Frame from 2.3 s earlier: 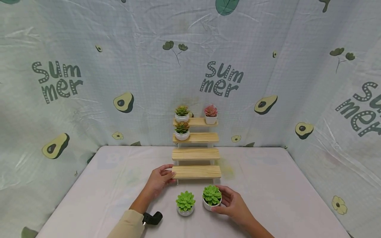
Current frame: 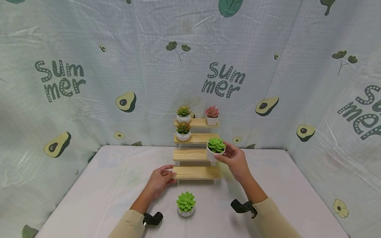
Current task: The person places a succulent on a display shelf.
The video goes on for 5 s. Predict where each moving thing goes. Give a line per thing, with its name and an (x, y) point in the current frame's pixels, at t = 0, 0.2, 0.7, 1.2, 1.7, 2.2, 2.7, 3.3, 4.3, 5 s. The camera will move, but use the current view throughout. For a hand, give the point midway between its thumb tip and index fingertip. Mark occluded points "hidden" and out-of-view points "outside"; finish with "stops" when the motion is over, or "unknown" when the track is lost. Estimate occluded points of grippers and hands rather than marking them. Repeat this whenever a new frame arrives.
green succulent in tall round white pot: (216, 149) (215, 146) (214, 137) (213, 131) stops
right hand: (216, 148) (215, 144) (213, 135) (212, 129) (212, 129) (211, 129) (211, 129) (213, 132) (214, 152) (204, 185)

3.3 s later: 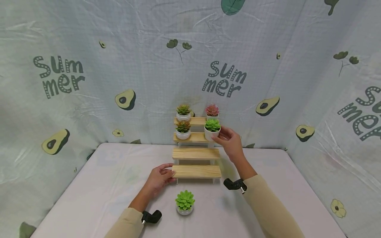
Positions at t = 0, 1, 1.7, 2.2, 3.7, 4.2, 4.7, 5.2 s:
light green succulent in low white pot: (185, 202) (185, 202) (185, 202) (185, 202) (184, 197) (186, 186) (184, 171) (184, 158)
right hand: (213, 131) (214, 151) (204, 184) (190, 201) (180, 197) (182, 186) (181, 171) (181, 157)

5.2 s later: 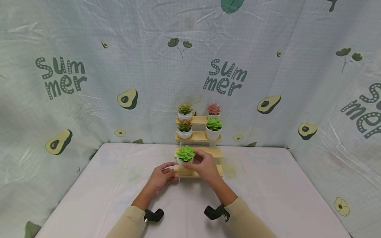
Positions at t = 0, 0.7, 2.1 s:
light green succulent in low white pot: (186, 157) (186, 149) (186, 147)
right hand: (183, 156) (183, 149) (183, 148)

